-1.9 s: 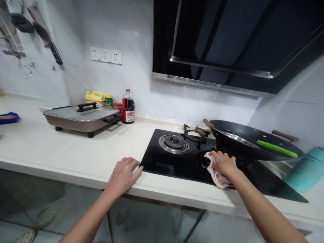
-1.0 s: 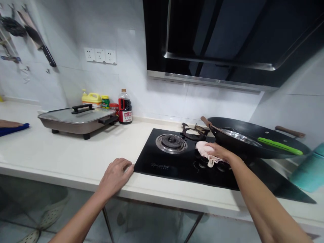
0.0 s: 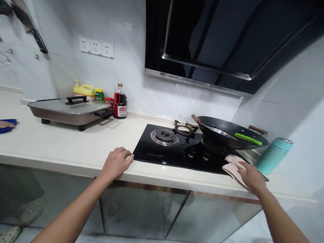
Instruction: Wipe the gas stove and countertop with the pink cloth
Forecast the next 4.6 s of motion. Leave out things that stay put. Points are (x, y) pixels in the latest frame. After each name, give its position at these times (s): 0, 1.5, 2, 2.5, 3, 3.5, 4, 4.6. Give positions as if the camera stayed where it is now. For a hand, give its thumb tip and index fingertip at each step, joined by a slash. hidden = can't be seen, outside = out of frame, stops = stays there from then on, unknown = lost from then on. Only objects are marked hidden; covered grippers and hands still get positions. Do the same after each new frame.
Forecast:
pink cloth: (236, 170) (236, 178) (183, 174) (154, 161) (175, 149) (130, 166) (194, 172) (132, 171)
left hand: (132, 155)/(131, 158) (130, 153)/(130, 156) (132, 155)/(130, 158) (130, 154)/(130, 157) (131, 154)/(131, 155) (123, 148)/(126, 144) (129, 150)/(129, 152) (127, 149)/(130, 153)
right hand: (239, 167)/(237, 162) (236, 181)/(234, 172) (178, 185)/(182, 175) (160, 166)/(156, 156) (172, 148)/(175, 143) (123, 166)/(122, 157) (196, 174)/(196, 166) (130, 177)/(131, 160)

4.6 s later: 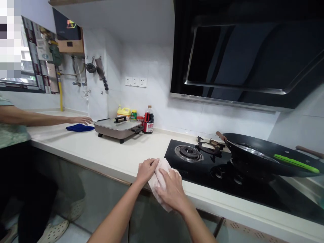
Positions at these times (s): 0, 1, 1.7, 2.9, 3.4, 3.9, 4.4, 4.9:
pink cloth: (162, 181) (200, 198) (127, 178) (138, 151) (159, 145) (145, 171) (170, 147) (170, 158)
left hand: (158, 159)/(159, 164) (204, 219)/(211, 198) (123, 180)/(130, 164) (150, 149)/(144, 144) (170, 145)/(167, 143) (155, 172)/(158, 168) (172, 145)/(171, 145) (176, 159)/(175, 155)
right hand: (160, 186)/(161, 170) (207, 181)/(203, 176) (206, 182)/(203, 176) unknown

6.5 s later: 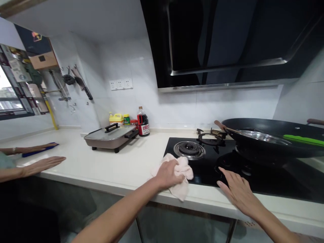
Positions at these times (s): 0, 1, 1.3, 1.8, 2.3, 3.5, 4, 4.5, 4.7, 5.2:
pink cloth: (176, 175) (156, 191) (148, 189) (214, 200) (200, 196) (291, 187) (266, 175) (248, 166) (243, 162) (219, 154)
left hand: (183, 177)/(179, 166) (160, 196)/(162, 178) (154, 193)/(155, 178) (230, 221)/(224, 191) (191, 203)/(189, 183) (171, 172)/(169, 171) stops
right hand: (219, 182)/(218, 169) (227, 177)/(223, 171) (228, 176)/(224, 170) (238, 175)/(232, 170) (202, 219)/(195, 185) (281, 170)/(290, 175) (275, 174)/(282, 165) (254, 159)/(248, 159) (244, 155)/(243, 159) (219, 151)/(222, 149)

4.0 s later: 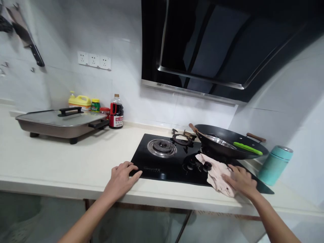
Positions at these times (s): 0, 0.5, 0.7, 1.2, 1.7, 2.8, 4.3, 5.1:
pink cloth: (218, 173) (207, 166) (204, 163) (187, 154) (177, 160) hidden (209, 178) (219, 169)
right hand: (224, 173)/(229, 166) (212, 161)/(208, 160) (205, 157)/(205, 160) (188, 152)/(190, 150) (167, 159)/(170, 153) unknown

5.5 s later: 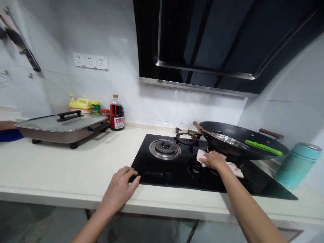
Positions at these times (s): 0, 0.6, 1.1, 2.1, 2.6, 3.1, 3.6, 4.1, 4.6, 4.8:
pink cloth: (218, 162) (204, 161) (187, 156) (230, 189) (230, 171) (280, 196) (166, 193) (207, 209) (282, 220) (266, 215)
right hand: (202, 158)/(204, 158) (205, 170)/(204, 168) (179, 163)/(177, 152) (229, 188)/(227, 182) (222, 163)/(221, 160) (275, 188)/(284, 188) (157, 199)/(163, 184) (214, 222)/(210, 211) (285, 224)/(282, 205) (269, 222)/(262, 203)

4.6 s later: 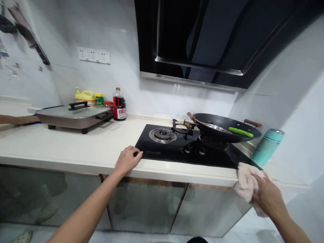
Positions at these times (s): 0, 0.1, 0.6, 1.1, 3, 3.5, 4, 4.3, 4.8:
pink cloth: (249, 185) (238, 182) (145, 170) (155, 173) (71, 171) (123, 174) (167, 177) (170, 177) (116, 173)
left hand: (141, 152)/(140, 155) (142, 152)/(141, 155) (140, 151)/(140, 152) (158, 188)/(159, 166) (68, 175)/(74, 157) (125, 184)/(128, 165) (175, 186)/(172, 170) (174, 183)/(174, 170) (116, 164)/(121, 152)
right hand: (251, 187)/(251, 175) (239, 186)/(236, 174) (145, 182)/(141, 165) (175, 171)/(171, 161) unknown

